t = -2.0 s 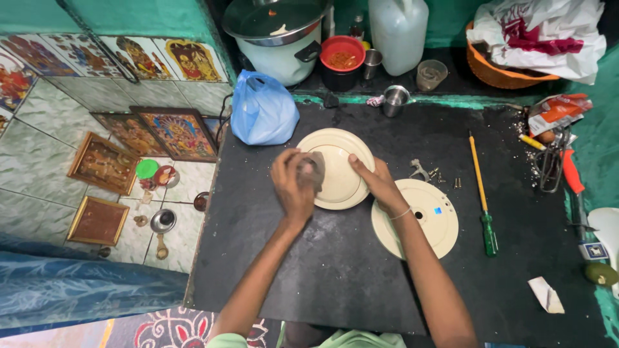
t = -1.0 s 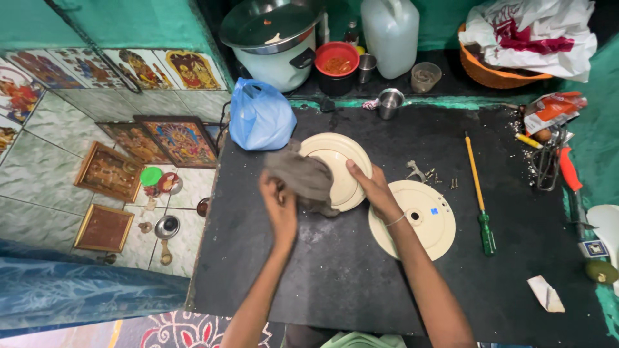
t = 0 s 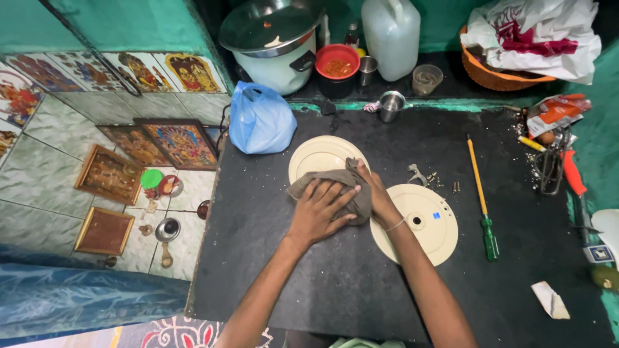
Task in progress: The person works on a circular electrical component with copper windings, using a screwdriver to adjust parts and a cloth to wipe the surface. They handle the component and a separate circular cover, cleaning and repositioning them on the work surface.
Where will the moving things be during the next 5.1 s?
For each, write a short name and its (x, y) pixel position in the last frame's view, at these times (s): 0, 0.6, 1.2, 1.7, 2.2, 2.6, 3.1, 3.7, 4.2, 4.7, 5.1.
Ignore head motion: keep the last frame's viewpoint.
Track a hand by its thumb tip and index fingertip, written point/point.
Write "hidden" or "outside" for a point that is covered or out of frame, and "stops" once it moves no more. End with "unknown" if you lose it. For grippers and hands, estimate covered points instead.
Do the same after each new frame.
grey-brown cloth: (334, 191) (316, 176) (322, 178) (313, 174) (272, 176) (267, 175) (267, 175) (268, 175) (269, 175) (269, 175) (275, 177)
left hand: (353, 217)/(356, 188) (329, 195)/(311, 163) (343, 194)/(330, 162) (325, 189)/(301, 161) (263, 182)/(251, 173) (255, 180)/(250, 168) (256, 178)/(254, 167) (256, 178)/(256, 168) (257, 178)/(256, 167) (257, 178)/(257, 167) (264, 180)/(258, 168)
right hand: (362, 162)/(343, 172) (356, 166)/(337, 172) (364, 167)/(341, 172) (358, 167)/(343, 169) (377, 158)/(343, 165) (390, 154)/(348, 172) (407, 145)/(362, 148) (406, 147)/(365, 149) stops

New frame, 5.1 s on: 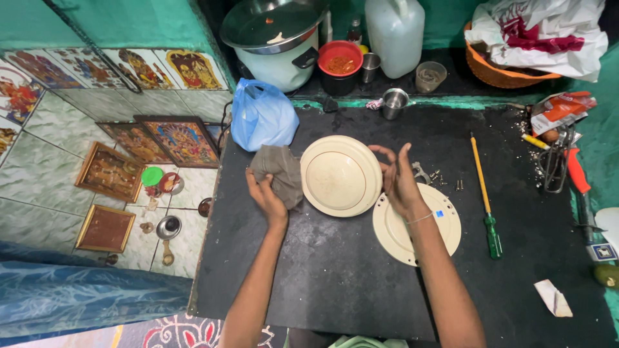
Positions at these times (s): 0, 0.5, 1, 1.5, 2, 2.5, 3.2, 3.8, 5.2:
cream round fan motor housing: (340, 176) (336, 172) (328, 162) (333, 171) (331, 176) (337, 171) (330, 179) (334, 173) (338, 167)
grey-brown cloth: (278, 173) (333, 182) (308, 167) (331, 183) (326, 154) (310, 161) (328, 161) (323, 173) (329, 170)
left hand: (267, 176)/(261, 164) (356, 204)/(350, 172) (323, 168)/(306, 142) (356, 207)/(359, 181) (354, 152)/(345, 130) (303, 159)/(296, 145) (342, 164)/(339, 138) (353, 184)/(346, 155) (361, 186)/(354, 157)
right hand: (408, 144)/(369, 148) (380, 156)/(355, 161) (358, 168)/(345, 173) (375, 163)/(359, 164) (372, 168)/(356, 162) (371, 164)/(353, 164) (367, 175)/(358, 171) (373, 173)/(359, 169) (371, 169)/(360, 160)

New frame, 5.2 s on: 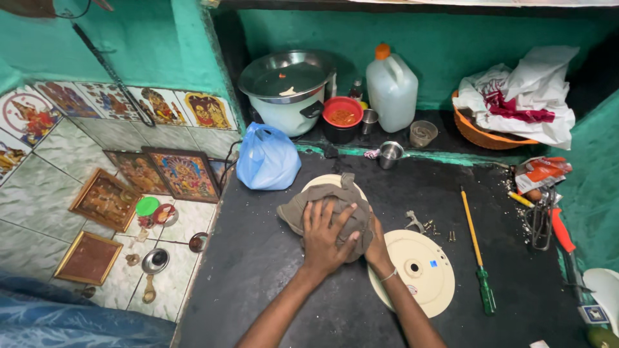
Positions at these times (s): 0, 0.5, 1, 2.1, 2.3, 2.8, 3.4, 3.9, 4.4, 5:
grey-brown cloth: (329, 215) (304, 211) (341, 194) (347, 195) (355, 206) (334, 183) (357, 212) (347, 202) (331, 195) (306, 226)
left hand: (358, 232)/(352, 204) (306, 203)/(295, 187) (348, 191)/(343, 174) (359, 193)/(354, 181) (376, 212)/(367, 200) (337, 171)/(327, 167) (377, 248)/(370, 227) (367, 215)/(357, 192) (325, 184)/(317, 175) (290, 217)/(290, 213)
right hand: (366, 216)/(356, 207) (367, 209)/(349, 209) (376, 212)/(357, 211) (343, 228)/(342, 220) (350, 226)/(350, 217) (352, 215)/(349, 202) (348, 232)/(351, 212) (348, 226)/(353, 208) (345, 220)/(350, 201) (347, 219)/(353, 199)

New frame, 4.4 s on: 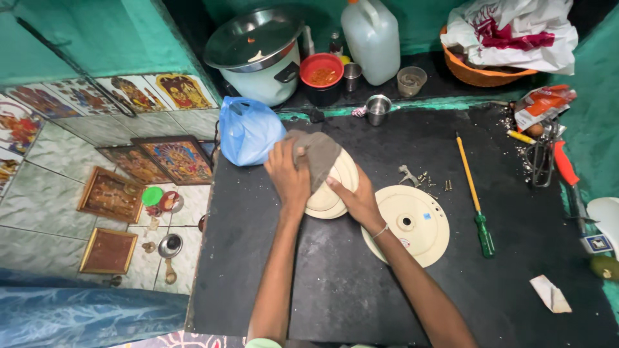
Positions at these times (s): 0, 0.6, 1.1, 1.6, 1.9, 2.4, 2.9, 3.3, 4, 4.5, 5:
grey-brown cloth: (313, 158) (294, 193) (308, 154) (327, 160) (322, 154) (293, 199) (316, 156) (328, 156) (296, 216) (309, 154) (324, 155)
left hand: (304, 147)/(297, 139) (276, 186)/(277, 181) (313, 158)/(307, 142) (347, 181)/(346, 163) (343, 159)/(336, 143) (287, 187)/(284, 177) (332, 161)/(329, 149) (341, 166)/(336, 152) (285, 195)/(286, 195) (333, 172)/(320, 149) (354, 179)/(346, 156)
right hand: (331, 182)/(336, 161) (331, 180)/(337, 159) (334, 182)/(340, 162) (336, 195)/(342, 171) (333, 189)/(335, 167) (339, 178)/(336, 165) (344, 184)/(342, 170) (345, 184)/(344, 169) (338, 179)/(337, 164) (342, 181)/(340, 168) (350, 184)/(345, 168)

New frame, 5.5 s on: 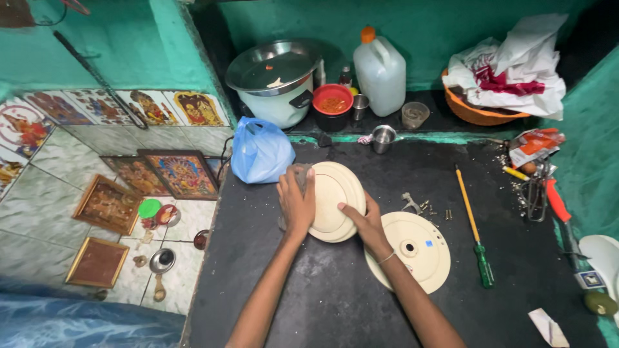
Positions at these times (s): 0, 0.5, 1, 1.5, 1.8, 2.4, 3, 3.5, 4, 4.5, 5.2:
grey-brown cloth: (298, 186) (317, 175) (347, 184) (292, 195) (299, 203) (344, 183) (300, 183) (300, 188) (350, 189) (334, 170) (296, 196)
left hand: (313, 173)/(301, 169) (340, 181)/(330, 166) (370, 217)/(371, 195) (292, 176)/(290, 174) (292, 184)/(296, 184) (368, 212)/(365, 193) (309, 186)/(305, 178) (319, 189)/(310, 178) (387, 225)/(381, 207) (344, 179)/(341, 168) (305, 201)/(295, 188)
right hand: (341, 206)/(343, 189) (343, 206)/(341, 193) (359, 207)/(356, 194) (347, 204)/(344, 192) (349, 204)/(347, 193) (358, 207)/(355, 198) (346, 210)/(345, 190) (350, 209)/(347, 195) (361, 206)/(360, 195) (345, 209)/(345, 190) (348, 204)/(345, 190)

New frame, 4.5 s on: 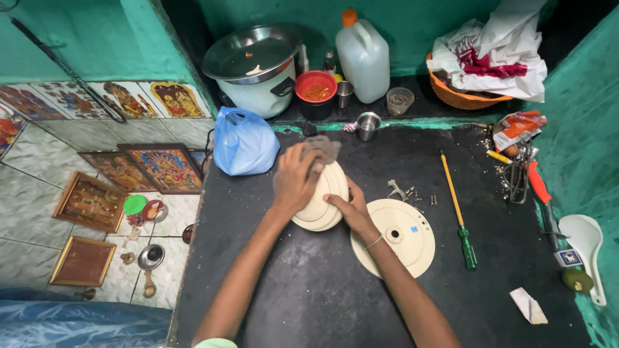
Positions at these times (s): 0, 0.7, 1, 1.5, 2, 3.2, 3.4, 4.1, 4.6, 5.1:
grey-brown cloth: (314, 159) (279, 187) (300, 166) (321, 165) (287, 166) (317, 164) (312, 162) (279, 199) (304, 166) (318, 159)
left hand: (324, 167)/(322, 155) (288, 190)/(278, 178) (326, 181)/(316, 156) (338, 191)/(338, 171) (295, 169)/(287, 157) (335, 173)/(333, 162) (329, 165)/(324, 156) (286, 191)/(280, 189) (327, 170)/(320, 161) (323, 168)/(324, 162)

